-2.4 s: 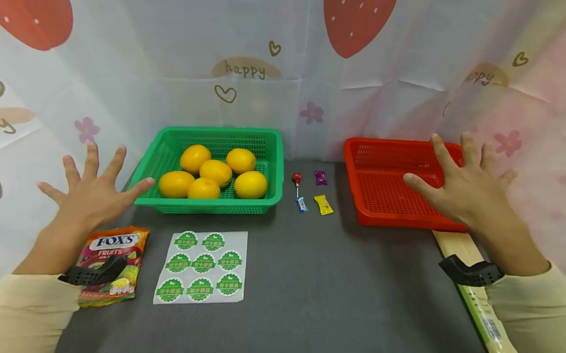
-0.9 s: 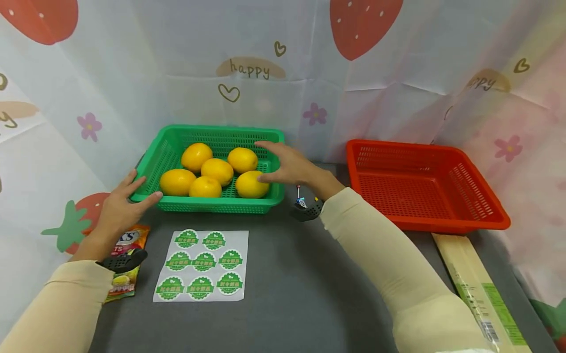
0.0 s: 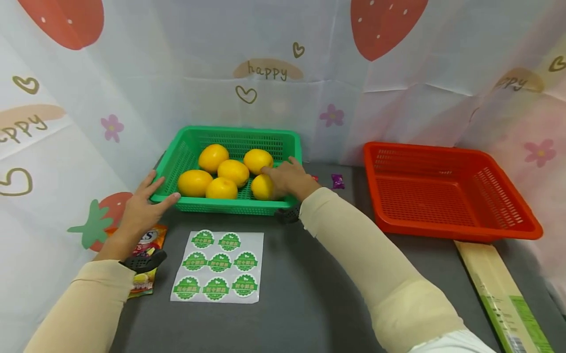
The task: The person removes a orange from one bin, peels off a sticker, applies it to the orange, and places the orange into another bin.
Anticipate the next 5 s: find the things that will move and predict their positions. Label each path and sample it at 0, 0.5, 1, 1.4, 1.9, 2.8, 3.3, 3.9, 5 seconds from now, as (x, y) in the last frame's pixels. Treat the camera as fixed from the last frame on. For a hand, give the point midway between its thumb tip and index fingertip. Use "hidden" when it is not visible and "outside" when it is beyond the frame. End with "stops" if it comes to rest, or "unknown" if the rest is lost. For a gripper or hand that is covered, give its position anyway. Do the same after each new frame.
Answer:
yellow-orange citrus fruit: (264, 187) (260, 179) (300, 178) (339, 224) (335, 241) stops
right hand: (262, 184) (259, 177) (296, 179) (334, 221) (331, 235) (330, 236) (331, 235) (294, 237) (240, 227)

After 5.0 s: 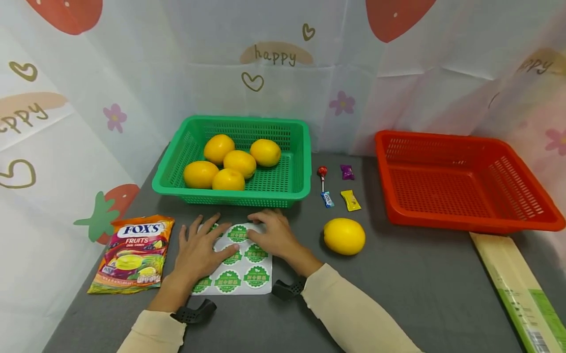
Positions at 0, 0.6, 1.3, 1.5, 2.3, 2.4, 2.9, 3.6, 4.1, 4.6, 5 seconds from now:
round green and white sticker: (238, 233) (237, 233) (322, 222) (345, 219) (347, 228) (347, 229) (348, 228) (341, 229) (345, 225) (348, 231) (346, 231)
left hand: (234, 231) (234, 230) (263, 227) (305, 224) (339, 225) (338, 223) (340, 220) (341, 222) (340, 220) (341, 222) (335, 217)
right hand: (248, 221) (237, 221) (322, 210) (341, 207) (342, 216) (342, 217) (343, 216) (343, 214) (354, 216) (488, 192) (530, 204)

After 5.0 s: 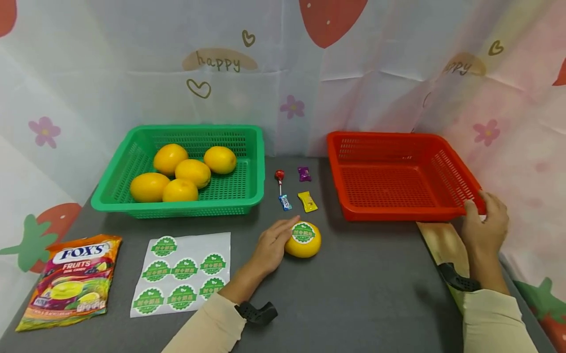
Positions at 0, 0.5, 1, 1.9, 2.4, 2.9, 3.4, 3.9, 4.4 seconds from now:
yellow-orange citrus fruit: (302, 240) (304, 241) (399, 179) (423, 201) (419, 202) stops
round green and white sticker: (302, 232) (306, 234) (401, 171) (429, 195) (424, 195) stops
left hand: (291, 219) (302, 232) (387, 177) (397, 177) (354, 161) (219, 173) (103, 185) (114, 196) (116, 195)
right hand: (459, 193) (459, 199) (450, 199) (452, 200) (451, 201) (450, 202) (449, 201) (448, 184) (326, 161)

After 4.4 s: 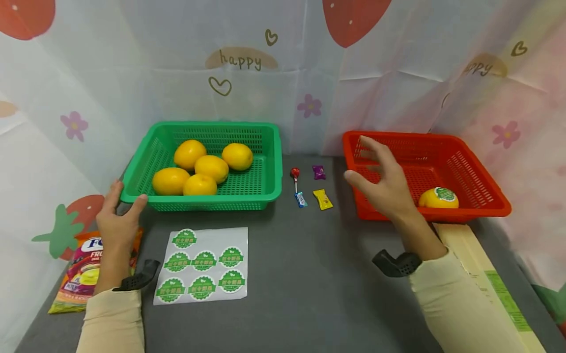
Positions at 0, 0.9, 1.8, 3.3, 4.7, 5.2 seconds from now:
yellow-orange citrus fruit: (200, 186) (200, 186) (204, 181) (322, 237) (326, 232) (324, 226)
left hand: (139, 188) (140, 187) (140, 188) (169, 217) (188, 233) (186, 232)
right hand: (345, 158) (211, 173) (206, 177) (325, 234) (320, 226) (309, 217)

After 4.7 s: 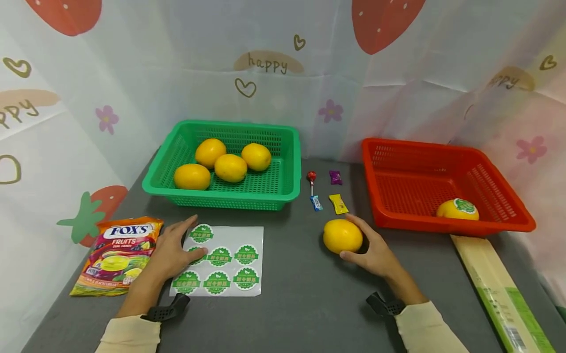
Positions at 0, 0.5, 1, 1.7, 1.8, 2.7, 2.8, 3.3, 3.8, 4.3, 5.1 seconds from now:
yellow-orange citrus fruit: (342, 236) (342, 230) (342, 230) (342, 230) (342, 230) (342, 230) (342, 230) (342, 230) (337, 232) (325, 238) (325, 238)
round green and white sticker: (202, 233) (202, 233) (202, 233) (200, 232) (200, 233) (324, 221) (338, 221) (353, 220) (342, 226) (330, 231) (326, 232)
left hand: (205, 228) (203, 227) (204, 228) (202, 227) (202, 226) (211, 232) (221, 228) (320, 220) (333, 227) (319, 230) (319, 224)
right hand: (336, 230) (329, 219) (230, 225) (208, 223) (208, 222) (325, 209) (337, 209) (350, 210) (340, 216) (327, 222) (325, 219)

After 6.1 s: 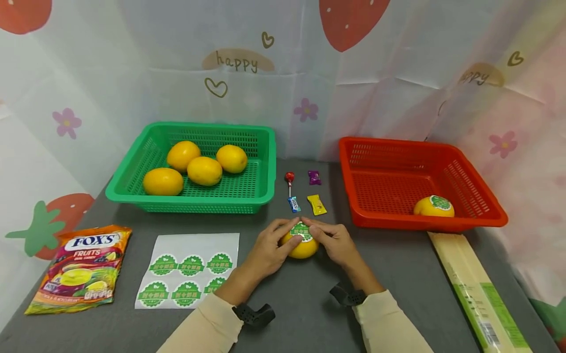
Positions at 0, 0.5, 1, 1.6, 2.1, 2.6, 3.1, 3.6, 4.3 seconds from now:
yellow-orange citrus fruit: (301, 241) (300, 241) (300, 240) (323, 212) (397, 188) (401, 201) (403, 207) (418, 208) (418, 207)
round green and white sticker: (301, 232) (302, 233) (302, 232) (324, 203) (402, 178) (404, 191) (406, 200) (425, 202) (422, 200)
left hand: (296, 224) (295, 227) (297, 228) (319, 210) (387, 186) (389, 200) (389, 204) (401, 202) (395, 186)
right hand: (302, 221) (357, 195) (470, 199) (466, 211) stops

